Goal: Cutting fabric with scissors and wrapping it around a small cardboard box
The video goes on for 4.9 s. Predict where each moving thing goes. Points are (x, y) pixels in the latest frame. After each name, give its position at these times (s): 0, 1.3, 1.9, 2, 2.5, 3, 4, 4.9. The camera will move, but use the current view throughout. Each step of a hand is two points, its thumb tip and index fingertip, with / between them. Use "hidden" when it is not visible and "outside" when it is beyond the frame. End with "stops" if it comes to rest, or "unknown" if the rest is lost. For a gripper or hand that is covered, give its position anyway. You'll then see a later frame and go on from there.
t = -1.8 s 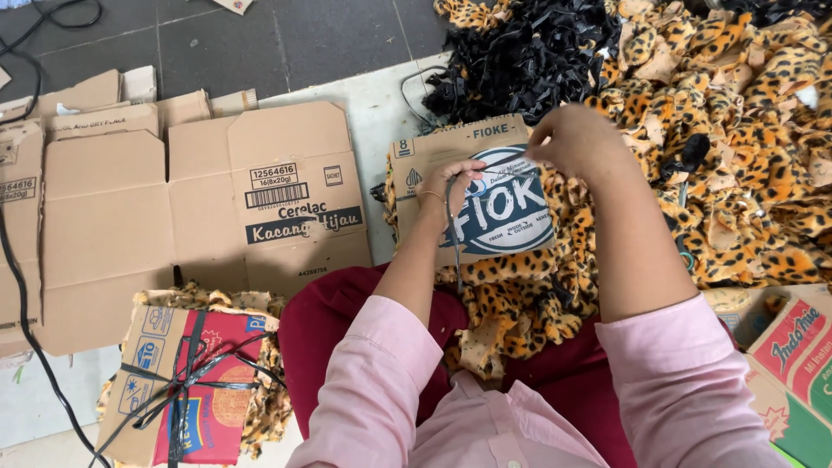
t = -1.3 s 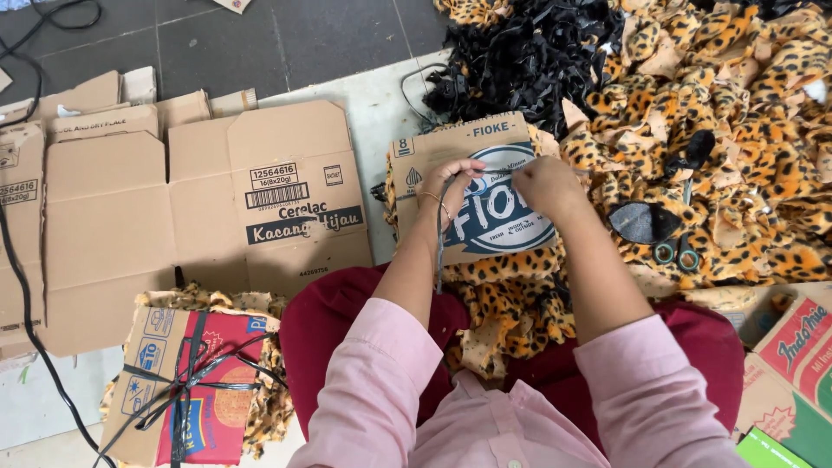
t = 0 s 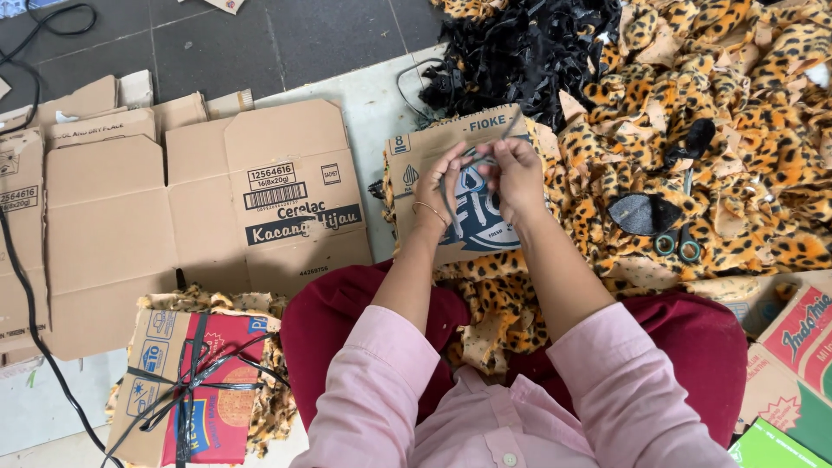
black plastic tying strap: (473, 159) (479, 182) (488, 186) (490, 187) (469, 177) (474, 176) (461, 186) (480, 189)
left hand: (457, 164)/(466, 145) (471, 179)/(477, 173) (470, 190)/(473, 182) (482, 202)/(482, 184) (463, 172)/(470, 175) (466, 182)/(458, 156) (450, 184)/(459, 188) (453, 190)/(445, 198)
right hand: (502, 143)/(492, 145) (495, 164)/(489, 181) (525, 158)/(516, 172) (522, 153)/(512, 169) (482, 189)/(479, 158) (470, 181)/(472, 184) (470, 180)/(466, 190) (511, 162)/(518, 160)

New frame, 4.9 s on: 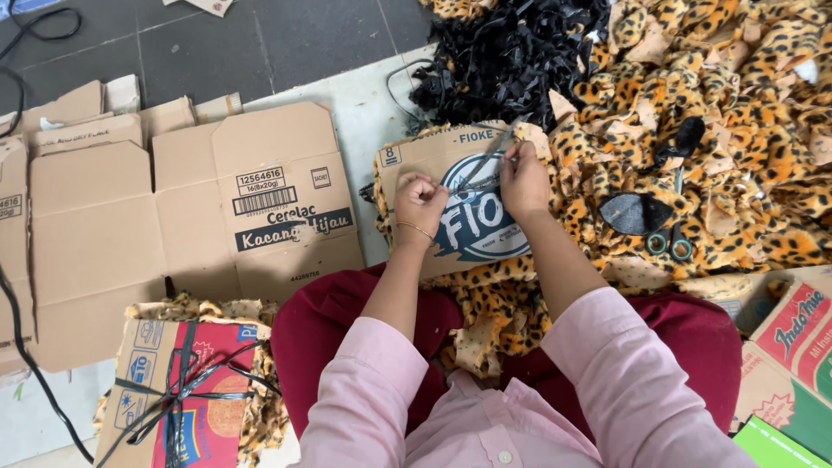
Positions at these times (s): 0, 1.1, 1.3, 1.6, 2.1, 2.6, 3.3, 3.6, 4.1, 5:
Fioke cardboard and leopard fabric bundle: (455, 202) (448, 155) (448, 159) (449, 159) (446, 159) (443, 163) (443, 163) (443, 163) (443, 163) (450, 208)
black plastic tying strap: (471, 189) (439, 146) (439, 146) (439, 146) (472, 252) (470, 226) (495, 197) (473, 139) (451, 115) (463, 159)
left hand: (443, 190)/(435, 198) (451, 170)/(380, 135) (449, 172)/(378, 138) (448, 171)/(377, 138) (449, 173)/(377, 138) (464, 217)/(454, 221) (469, 170)/(476, 174) (490, 180)/(450, 147) (453, 134)/(444, 114) (467, 189)/(457, 163)
right hand: (501, 161)/(508, 158) (435, 250)/(445, 251) (460, 264)/(473, 280) (479, 263)/(482, 265) (480, 265)/(482, 261) (470, 233)/(472, 228) (494, 254)/(497, 251) (498, 150)/(501, 159) (456, 98)/(452, 63) (431, 142)/(439, 145)

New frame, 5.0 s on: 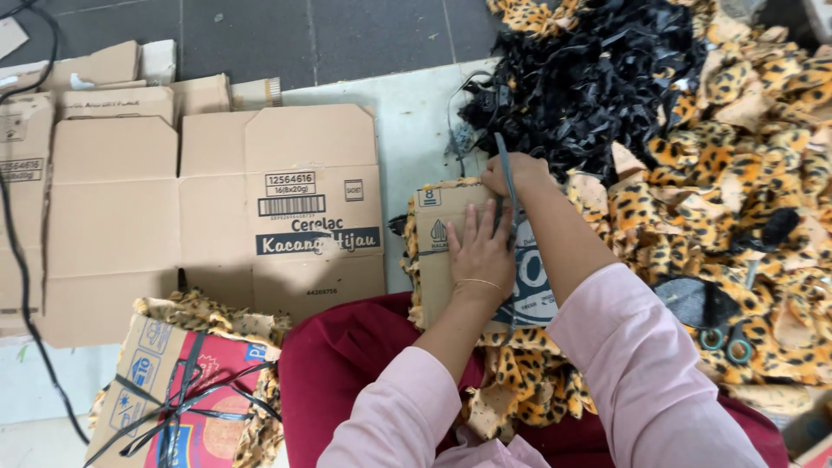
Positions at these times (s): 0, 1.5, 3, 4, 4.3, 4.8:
black plastic tying strap: (511, 195) (534, 238) (510, 273) (518, 270) (514, 279) (521, 297)
left hand: (516, 243)/(510, 211) (511, 230)/(516, 215) (440, 223)/(411, 210) (519, 332)/(519, 288) (512, 305)/(518, 299) (510, 300)/(513, 298)
right hand: (482, 176)/(489, 178) (568, 244)/(562, 228) (499, 306)/(503, 307) (517, 291)/(517, 291) (524, 301)/(519, 301) (518, 320)/(516, 355)

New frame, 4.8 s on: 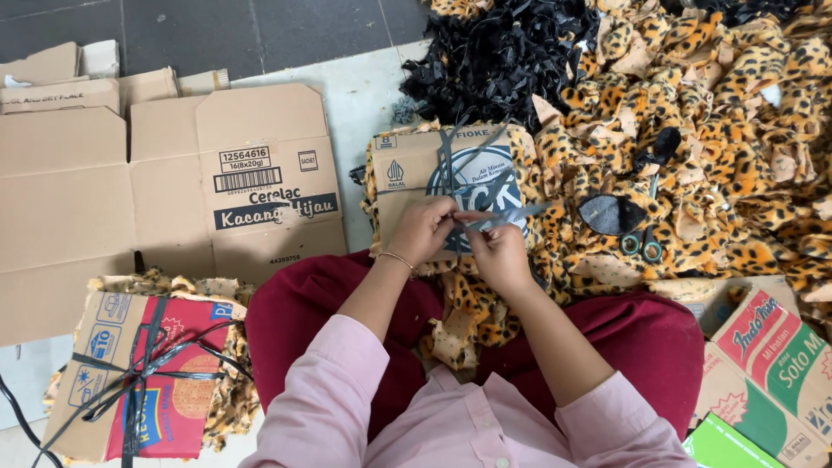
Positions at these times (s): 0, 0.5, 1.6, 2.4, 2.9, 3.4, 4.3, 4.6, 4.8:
black plastic tying strap: (465, 217) (474, 231) (455, 198) (449, 192) (451, 185) (443, 200) (446, 173) (449, 181) (453, 179)
left hand: (455, 220)/(458, 216) (449, 212)/(459, 208) (457, 207)/(457, 199) (454, 186)/(448, 185) (455, 172)/(455, 168) (440, 174)/(433, 171) (442, 182)/(435, 179) stops
right hand: (458, 218)/(461, 249) (504, 224)/(522, 230) (471, 199)/(471, 190) (444, 199)/(461, 194) (465, 207)/(470, 211) (470, 245)/(478, 249) (536, 125)/(498, 162) (477, 229)/(472, 200) (471, 206)/(472, 200)

